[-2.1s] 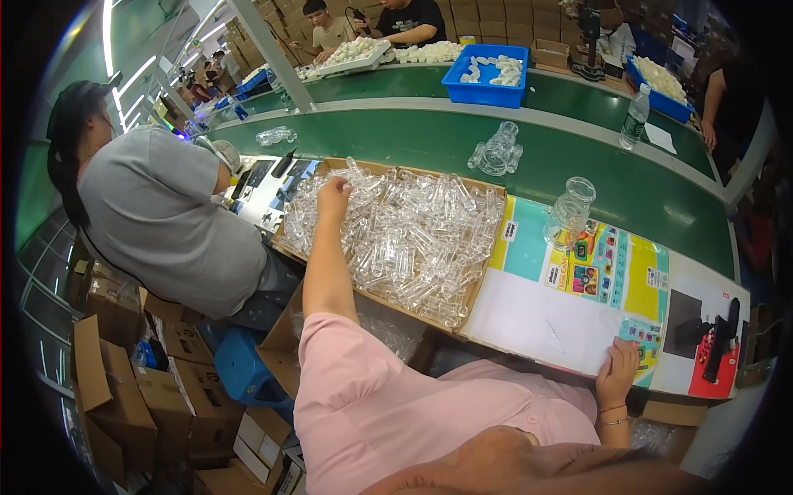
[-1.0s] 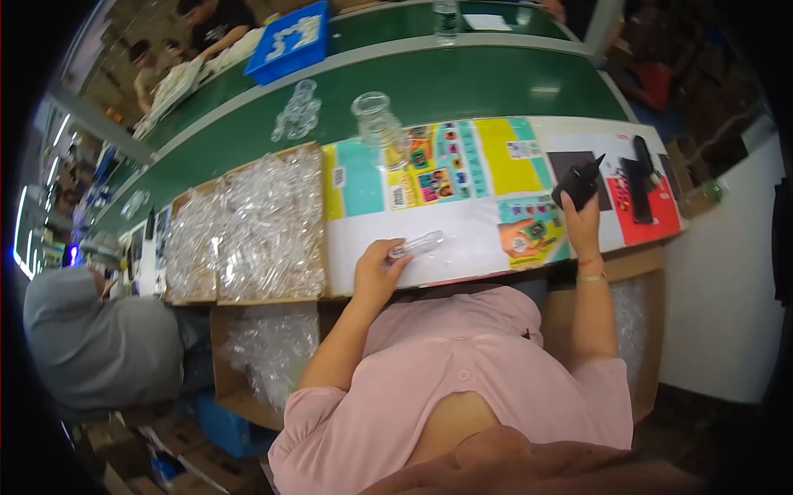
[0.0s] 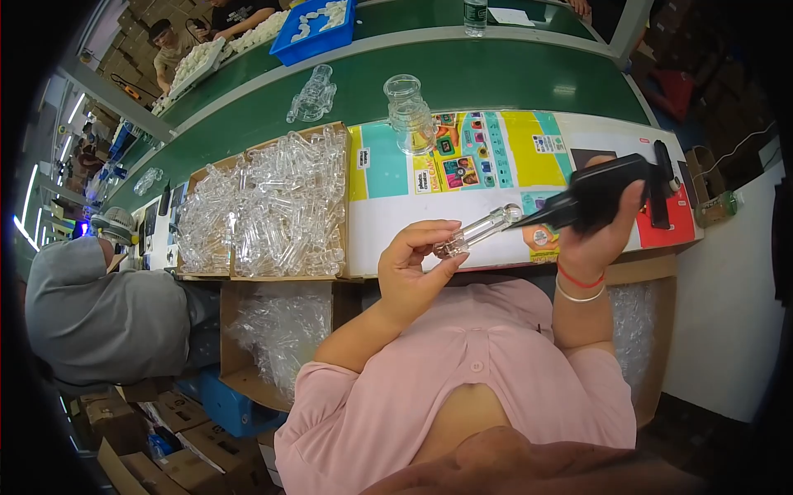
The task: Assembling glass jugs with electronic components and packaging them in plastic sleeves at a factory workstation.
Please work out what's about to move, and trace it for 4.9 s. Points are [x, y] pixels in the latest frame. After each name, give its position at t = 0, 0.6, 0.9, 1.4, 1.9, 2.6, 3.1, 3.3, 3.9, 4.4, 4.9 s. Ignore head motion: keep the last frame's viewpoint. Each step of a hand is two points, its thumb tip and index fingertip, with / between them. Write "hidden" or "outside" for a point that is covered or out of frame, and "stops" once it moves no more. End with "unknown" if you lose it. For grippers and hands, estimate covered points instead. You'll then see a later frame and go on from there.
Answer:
black glue bottle: [597, 196] [549, 255] [549, 259] [552, 260] [542, 298] [528, 321] [532, 320] [539, 304] [524, 191] [532, 197] [543, 200]
small clear handle piece: [478, 230] [479, 236] [478, 234] [475, 237] [459, 243] [460, 263] [462, 257] [458, 250] [399, 170] [396, 183] [396, 183]
left hand: [461, 260]/[444, 236] [461, 271]/[445, 245] [462, 272]/[445, 245] [459, 273]/[447, 251] [451, 267]/[451, 246] [458, 278]/[438, 243] [455, 277]/[434, 249] [451, 272]/[432, 249] [408, 179]/[389, 157] [299, 234]/[284, 224] [348, 224]/[330, 205]
right hand: [644, 186]/[613, 162] [569, 270]/[559, 217] [566, 268]/[556, 226] [565, 268]/[558, 226] [531, 331]/[551, 282] [513, 355]/[538, 317] [518, 359]/[543, 317] [527, 347]/[551, 300] [541, 175]/[530, 176] [546, 181]/[535, 182] [561, 182]/[549, 181]

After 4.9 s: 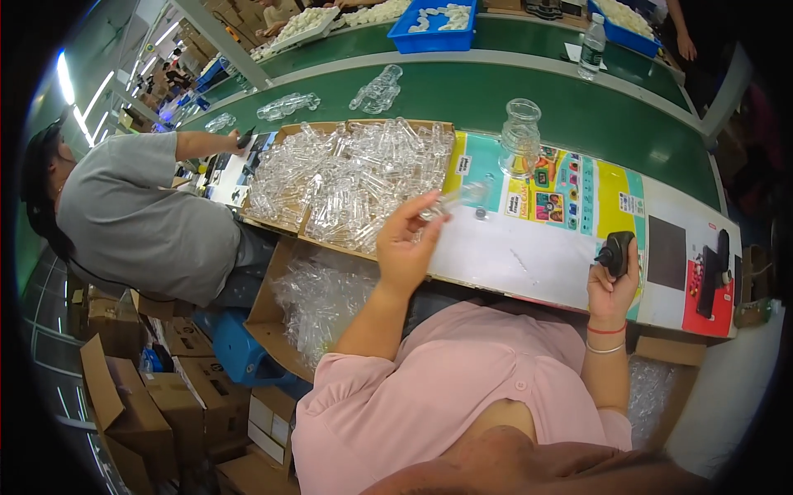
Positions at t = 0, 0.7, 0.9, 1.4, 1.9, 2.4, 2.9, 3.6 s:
black glue bottle: [616, 254] [634, 289] [631, 300] [622, 306] [621, 305] [600, 338] [616, 335] [592, 352]
small clear handle piece: [452, 202] [561, 250] [562, 251] [562, 250] [557, 255] [548, 267] [537, 283] [549, 270]
left hand: [441, 221]/[431, 198] [537, 282]/[529, 256] [537, 284]/[529, 259] [538, 285]/[529, 260] [530, 283]/[533, 264] [530, 283]/[534, 255] [534, 299]/[528, 263] [530, 291]/[515, 263]
right hand: [635, 242]/[625, 238] [661, 303]/[651, 260] [646, 317]/[646, 268] [629, 328]/[639, 276] [629, 318]/[639, 270] [576, 357]/[608, 329] [593, 366]/[632, 325] [564, 382]/[600, 359]

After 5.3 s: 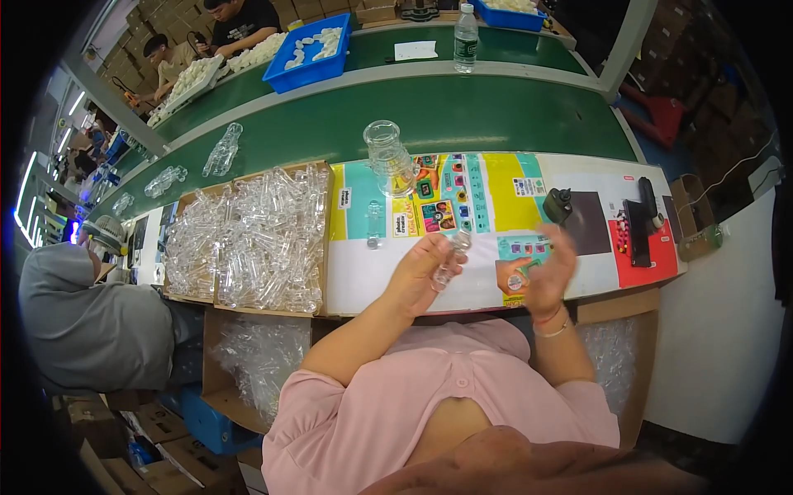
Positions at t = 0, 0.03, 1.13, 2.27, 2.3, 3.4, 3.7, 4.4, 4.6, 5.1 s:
small clear handle piece: [374, 225] [374, 225] [374, 225] [374, 225] [374, 225] [374, 225] [374, 225] [374, 225] [389, 224] [405, 252]
small clear handle piece: [451, 259] [455, 263] [505, 269] hidden hidden [411, 276] [395, 286] hidden hidden hidden
clear jug body: [389, 158] [389, 158] [448, 237] [455, 327] [461, 343] [355, 293] [363, 346] [305, 298] [311, 287] [321, 275]
left hand: [437, 236]/[443, 239] [444, 241]/[449, 244] [449, 287]/[411, 211] [454, 365]/[447, 282] [456, 372]/[459, 293] [391, 337]/[356, 265] [369, 350]/[353, 302] [300, 329]/[307, 280] [315, 321]/[306, 273] [322, 310]/[313, 256]
right hand: [530, 262]/[553, 229] [516, 266]/[532, 233] [519, 265]/[518, 231] [531, 298]/[486, 249] [526, 306]/[479, 263] [423, 287]/[411, 269] [407, 315]/[405, 288] [373, 238]/[379, 222] [382, 219]/[394, 199] [390, 241]/[380, 233]

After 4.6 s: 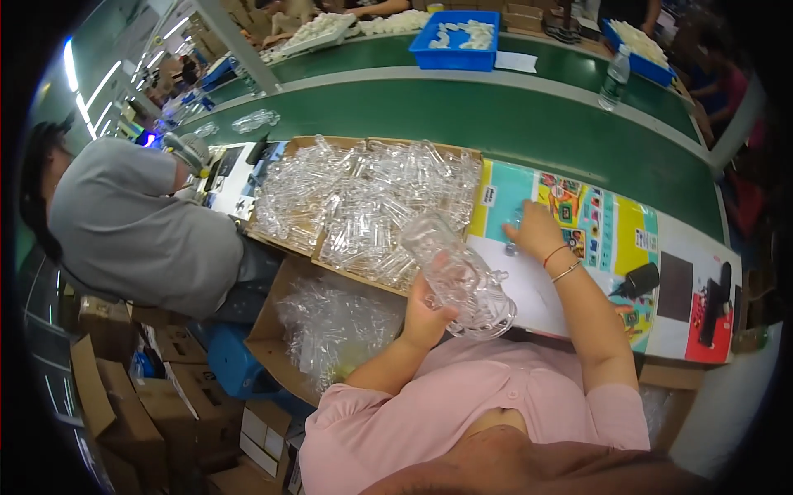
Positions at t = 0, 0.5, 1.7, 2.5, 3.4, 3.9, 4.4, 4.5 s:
black glue bottle: [638, 282] [638, 282] [638, 282] [638, 282] [638, 282] [666, 267] [698, 278] [697, 277]
small clear handle piece: [514, 233] [547, 267] hidden [645, 317] hidden hidden hidden hidden
clear jug body: [456, 275] [479, 266] [557, 420] [608, 285] [530, 129] stops
left hand: [450, 310]/[440, 257] [477, 303]/[462, 243] [505, 416]/[547, 396] [586, 332]/[589, 261] [515, 124]/[494, 95] [431, 186]/[427, 161] [480, 271]/[483, 242] [493, 285]/[496, 253]
right hand: [513, 226]/[527, 210] [544, 252]/[529, 241] [577, 419]/[544, 381] [629, 313]/[636, 297] [634, 308]/[644, 289] [659, 271]/[665, 258] [683, 278]/[694, 280] [682, 276]/[694, 277]

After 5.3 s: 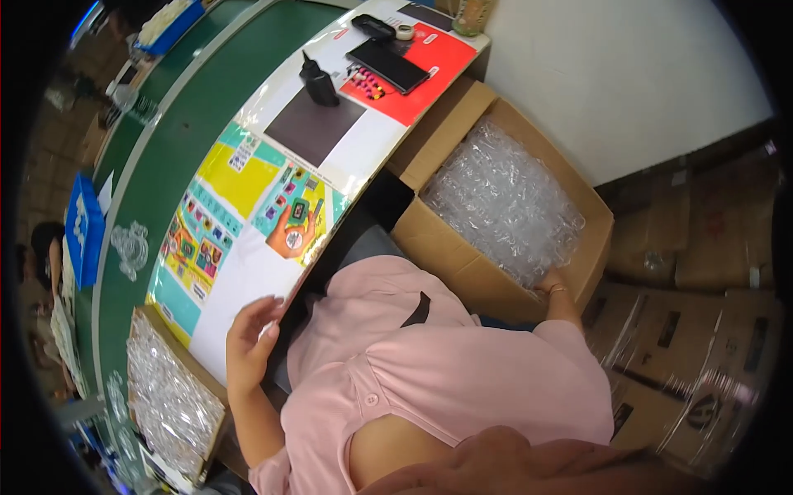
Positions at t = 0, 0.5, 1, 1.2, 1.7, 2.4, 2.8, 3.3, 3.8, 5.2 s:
clear jug body: hidden hidden hidden hidden [465, 191] hidden [44, 260] hidden hidden [205, 186]
clear jug body: hidden hidden hidden hidden [431, 223] [100, 210] [78, 310] [59, 340] [84, 286] [131, 335]
clear jug body: hidden hidden hidden hidden hidden [149, 274] [117, 319] [100, 341] [126, 299] [115, 293]
clear jug body: hidden hidden hidden hidden hidden [190, 299] [167, 312] [159, 300] stops
clear plastic sleeve: hidden hidden hidden hidden hidden [123, 193] [99, 286] [106, 265] [79, 250] hidden
left hand: [277, 327]/[269, 297] [410, 287]/[408, 253] [464, 281]/[495, 249] [433, 274]/[452, 216] [355, 320]/[372, 302] [239, 292]/[195, 270] [179, 297]/[130, 276] [133, 277]/[89, 273] [137, 281]/[79, 286] [118, 314]/[108, 314]
right hand: [533, 289]/[547, 271] [527, 287]/[516, 262] [528, 201]/[507, 208] [487, 180]/[476, 179] [480, 179]/[476, 168] unknown

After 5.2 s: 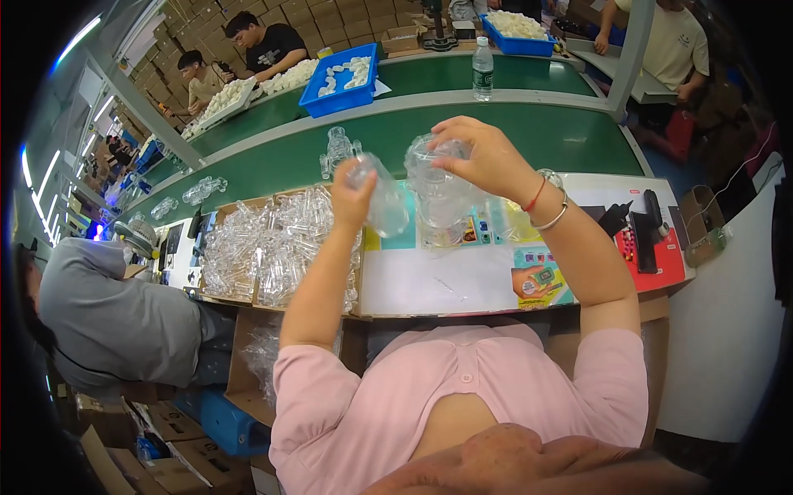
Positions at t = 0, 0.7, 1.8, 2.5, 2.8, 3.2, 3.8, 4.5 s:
clear jug body: [527, 217] [527, 217] [527, 217] [527, 217] [527, 217] [527, 217] [527, 217] [545, 201]
clear jug body: [379, 198] [388, 217] stops
clear jug body: [440, 179] [440, 179] [478, 107] [489, 205] [496, 205] stops
clear plastic sleeve: hidden [599, 127] [562, 141] [525, 227] [519, 171] [519, 173] [259, 351] hidden
clear plastic sleeve: hidden [289, 158] [367, 239] [294, 205] [373, 245] [441, 267] [243, 356] hidden
left hand: [373, 172]/[360, 159] [279, 85]/[283, 92] [436, 200]/[438, 142] [233, 111]/[247, 115] [367, 136]/[356, 102] [362, 96]/[363, 88] [228, 350]/[214, 352] [328, 360]/[312, 349]
right hand: [442, 162]/[437, 135] [616, 33]/[610, 46] [505, 45]/[500, 9] [484, 191]/[483, 161] [489, 103]/[491, 78] [538, 84]/[467, 31] [554, 205]/[576, 173] [555, 198]/[569, 172]

